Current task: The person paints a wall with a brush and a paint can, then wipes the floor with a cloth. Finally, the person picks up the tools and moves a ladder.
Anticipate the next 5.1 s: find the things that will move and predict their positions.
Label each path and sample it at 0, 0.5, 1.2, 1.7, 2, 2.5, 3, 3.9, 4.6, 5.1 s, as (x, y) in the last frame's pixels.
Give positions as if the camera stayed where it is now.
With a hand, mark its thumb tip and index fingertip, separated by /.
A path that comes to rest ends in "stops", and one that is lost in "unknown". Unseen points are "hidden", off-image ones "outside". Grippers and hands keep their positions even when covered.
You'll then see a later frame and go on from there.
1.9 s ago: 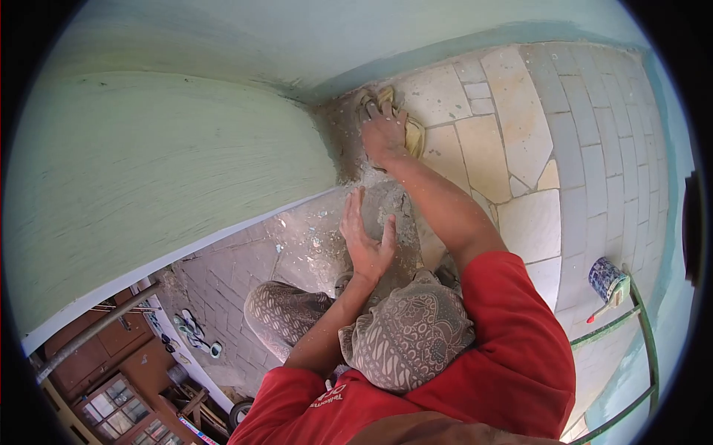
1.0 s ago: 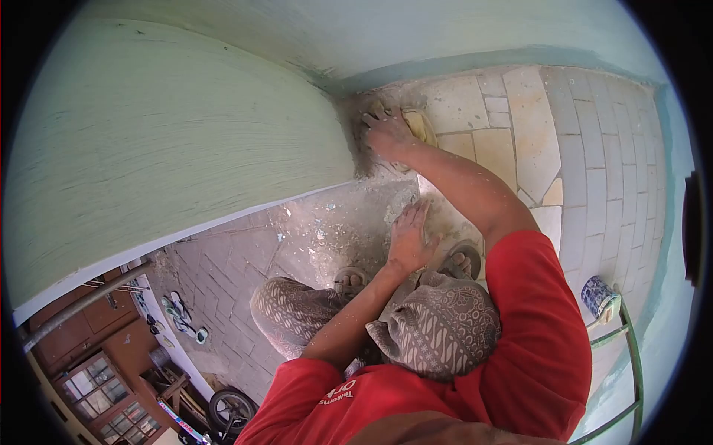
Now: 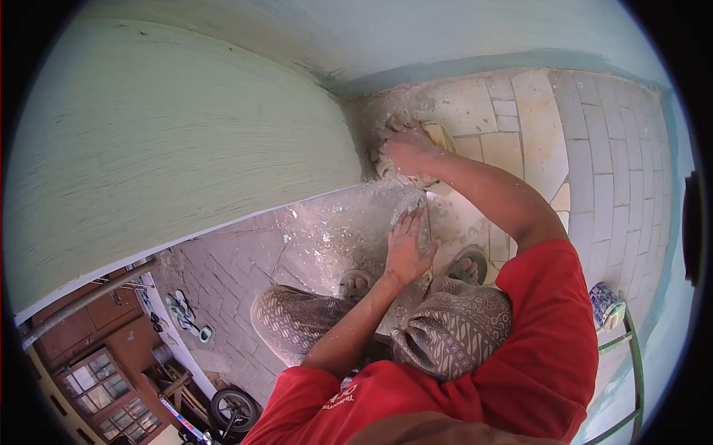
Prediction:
dirty yellow cloth: (412, 149) (416, 147) (415, 150) (453, 111) (457, 129) (423, 154) (403, 144) (398, 125) (403, 138) (403, 132)
right hand: (397, 162)/(394, 156) (399, 151)/(392, 146) (397, 162)/(385, 155) (426, 103)/(422, 95) (442, 116)/(441, 106) (404, 136)/(407, 110) (381, 127)/(376, 118) (381, 129)/(369, 120) (380, 144)/(375, 140) (385, 144)/(377, 132)

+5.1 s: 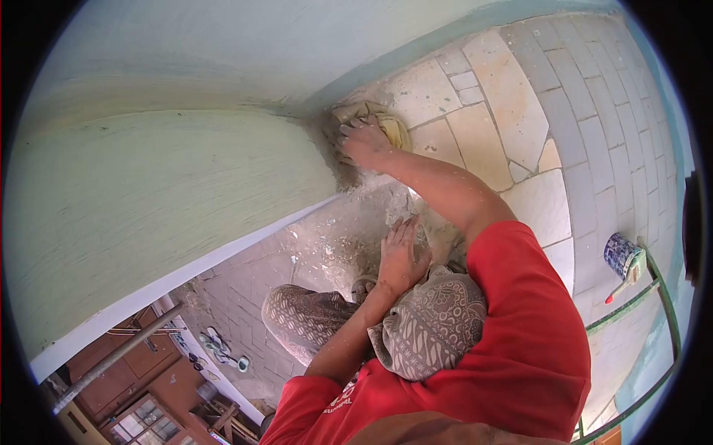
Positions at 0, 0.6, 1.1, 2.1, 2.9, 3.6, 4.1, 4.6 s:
dirty yellow cloth: (371, 133) (394, 152) (406, 153) (415, 222) (421, 183) (490, 100) (489, 175) (438, 218)
left hand: (427, 254)/(414, 218) (426, 251)/(410, 213) (421, 249)/(410, 213) (395, 218)/(381, 192) (406, 224)/(398, 198) (399, 238)/(387, 210) (392, 222)/(395, 195) (387, 233)/(387, 209)
right hand: (357, 149)/(347, 140) (378, 164)/(369, 157) (392, 170)/(383, 159) (402, 229)/(394, 209) (411, 202)/(407, 181) (477, 102)/(486, 82) (510, 178)/(510, 157) (426, 240)/(431, 225)

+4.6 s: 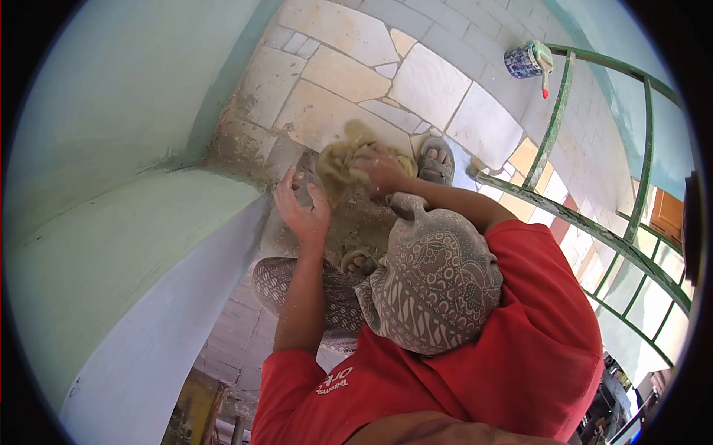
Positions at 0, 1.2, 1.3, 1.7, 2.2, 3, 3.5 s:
dirty yellow cloth: (359, 162) (369, 140) (376, 126) (390, 100) stops
left hand: (310, 186)/(292, 166) (361, 132)/(344, 118) (374, 113)/(351, 98) (367, 203)/(303, 169) (341, 420)/(253, 371) unknown
right hand: (359, 182)/(353, 167) (465, 89)/(468, 95) (454, 104)/(460, 106) (562, 225)/(546, 233) (574, 409)/(555, 407) unknown

